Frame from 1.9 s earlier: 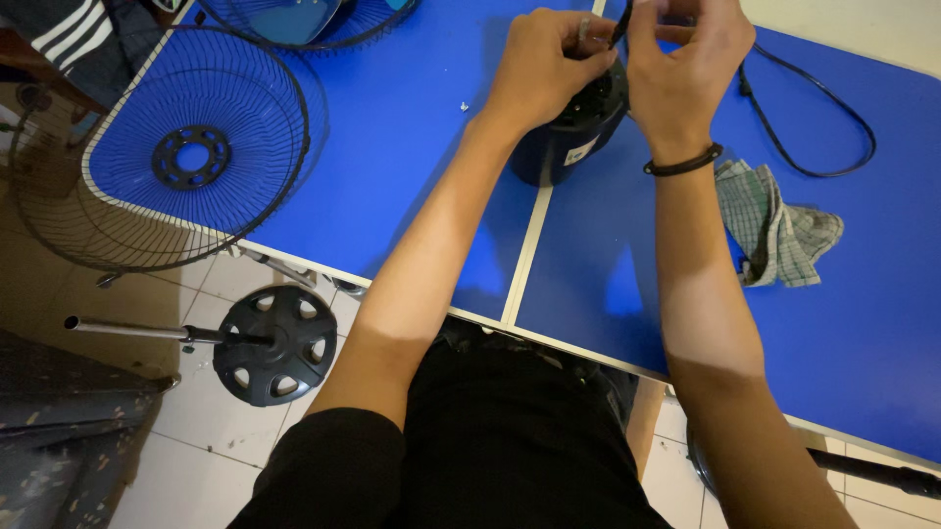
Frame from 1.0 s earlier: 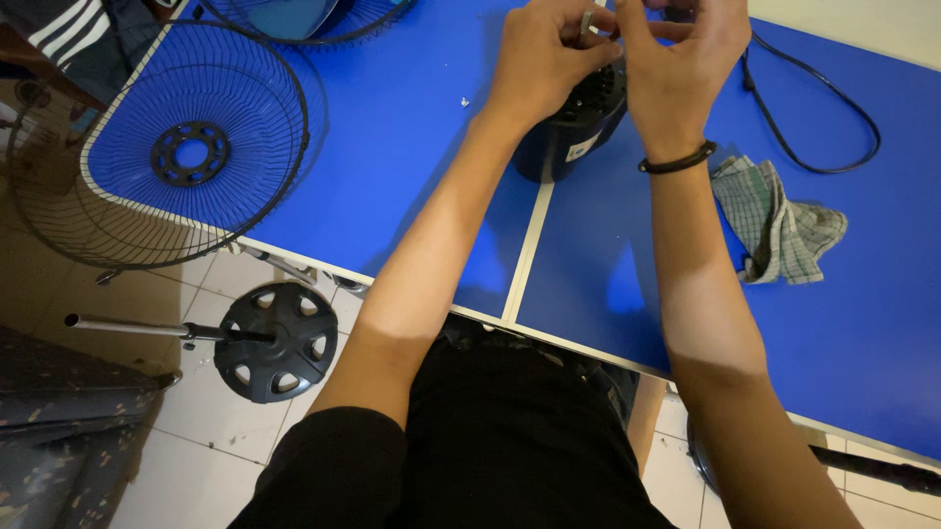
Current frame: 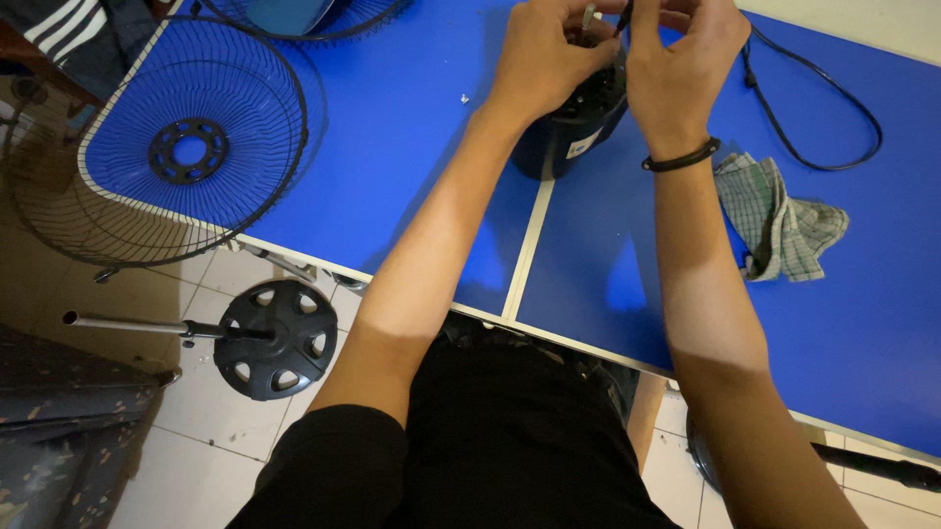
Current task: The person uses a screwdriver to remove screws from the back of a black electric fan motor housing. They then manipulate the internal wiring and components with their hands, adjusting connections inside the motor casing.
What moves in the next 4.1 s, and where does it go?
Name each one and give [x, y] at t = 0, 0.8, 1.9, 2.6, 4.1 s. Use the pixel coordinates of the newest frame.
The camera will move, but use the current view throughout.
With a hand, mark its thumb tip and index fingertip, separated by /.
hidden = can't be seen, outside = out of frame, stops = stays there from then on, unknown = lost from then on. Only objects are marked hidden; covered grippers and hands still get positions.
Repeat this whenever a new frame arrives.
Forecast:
black screwdriver: [625, 16] [638, 11] [655, 26] stops
left hand: [614, 41]/[620, 1] [604, 17]/[614, 15] [604, 26]/[612, 13] [607, 22]/[616, 15] [607, 83]/[604, 74]
right hand: outside [636, 15]/outside [623, 32]/outside [622, 36]/[676, 11] [629, 38]/[677, 11]

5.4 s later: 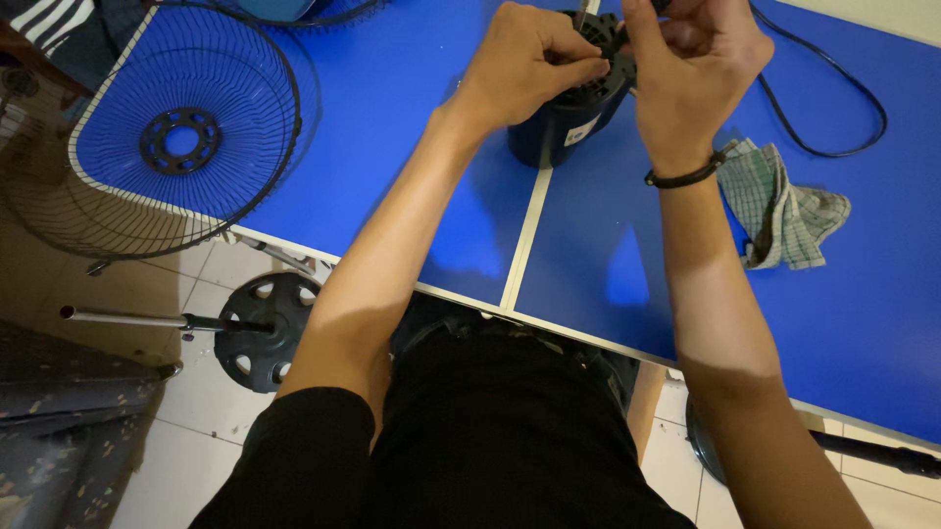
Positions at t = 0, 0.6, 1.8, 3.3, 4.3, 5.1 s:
black screwdriver: [644, 15] [625, 30] [624, 28] [623, 34] [626, 25] [620, 23]

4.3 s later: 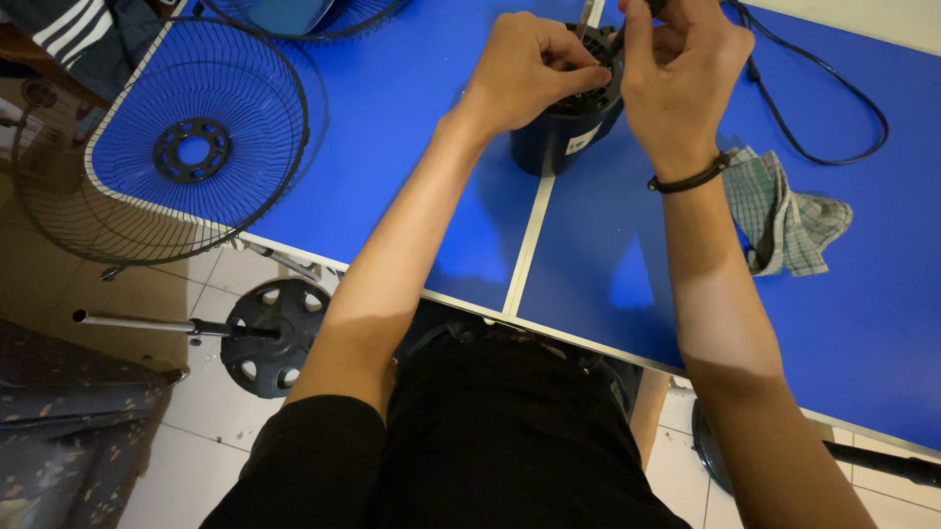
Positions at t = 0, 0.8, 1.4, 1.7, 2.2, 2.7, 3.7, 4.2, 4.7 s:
black screwdriver: [623, 32] [619, 30] [616, 31] [615, 26] [614, 30] [627, 13] [630, 12] [615, 30] [616, 24]
right hand: [636, 5]/outside [637, 1]/outside outside/[664, 1] outside outside/[657, 15] outside outside outside outside

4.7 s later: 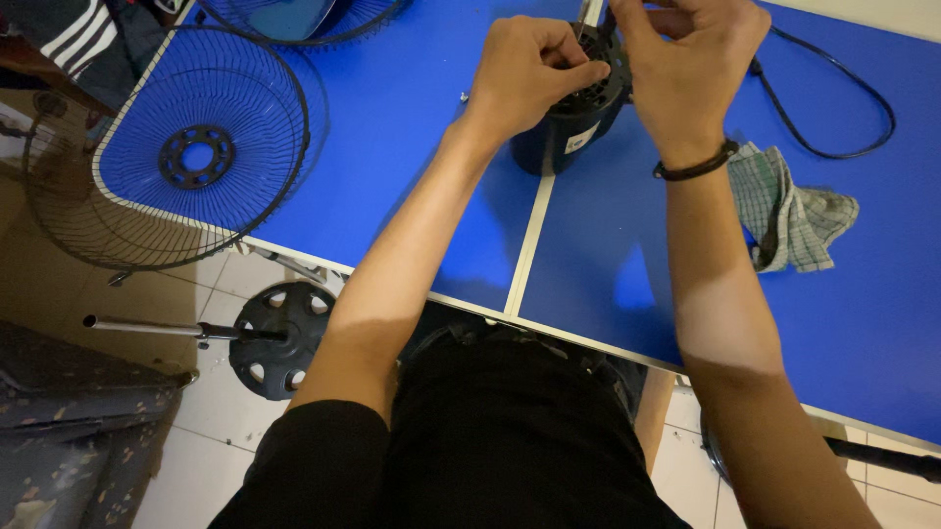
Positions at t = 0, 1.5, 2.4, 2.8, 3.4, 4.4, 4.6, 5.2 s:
black screwdriver: [610, 23] [617, 12] [605, 35] [604, 30] [611, 30] [630, 2] stops
right hand: outside [600, 8]/outside outside [613, 1]/outside outside outside outside outside

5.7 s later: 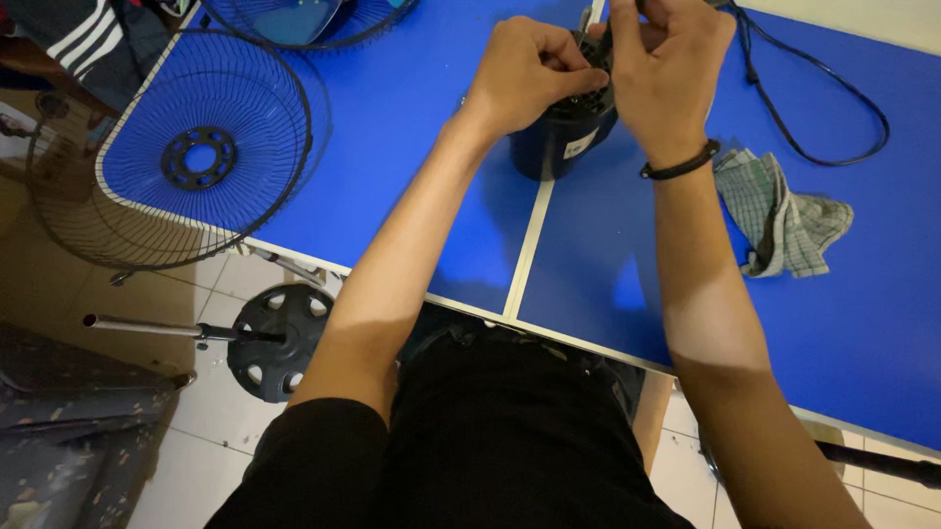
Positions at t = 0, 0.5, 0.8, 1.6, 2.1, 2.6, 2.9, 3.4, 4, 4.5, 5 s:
black screwdriver: [609, 38] [611, 37] [611, 34] [613, 35] [616, 29] [622, 13] [628, 7] [630, 13] [631, 3] [618, 27] [615, 38]
right hand: outside outside outside outside outside [621, 11]/outside outside [620, 1]/outside outside [638, 6]/outside [623, 2]/outside

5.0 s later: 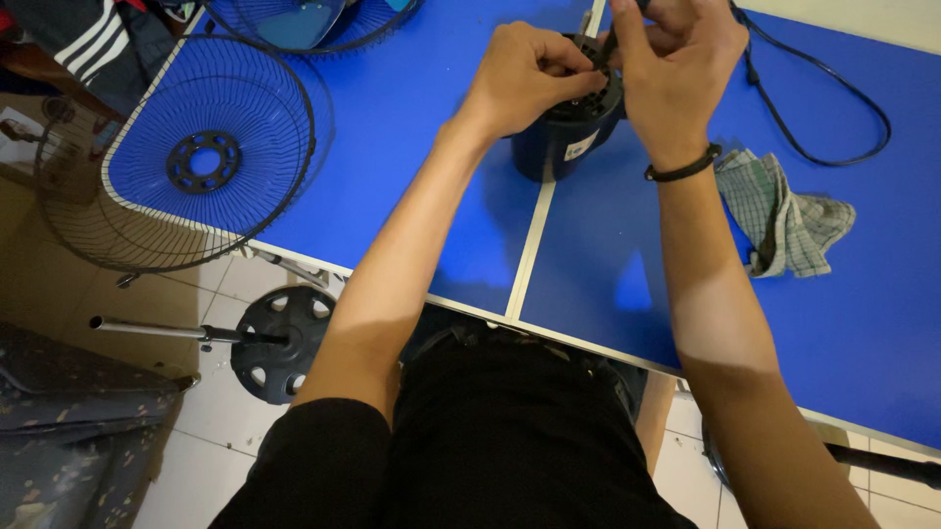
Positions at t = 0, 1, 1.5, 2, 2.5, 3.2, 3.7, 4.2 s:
black screwdriver: [613, 38] [624, 27] [626, 17] [629, 7] [618, 31] [627, 27] [626, 22] [635, 9]
right hand: [621, 3]/outside [647, 0]/outside [616, 2]/outside [614, 5]/outside [635, 14]/[623, 11] [646, 11]/outside [622, 3]/outside [607, 12]/outside

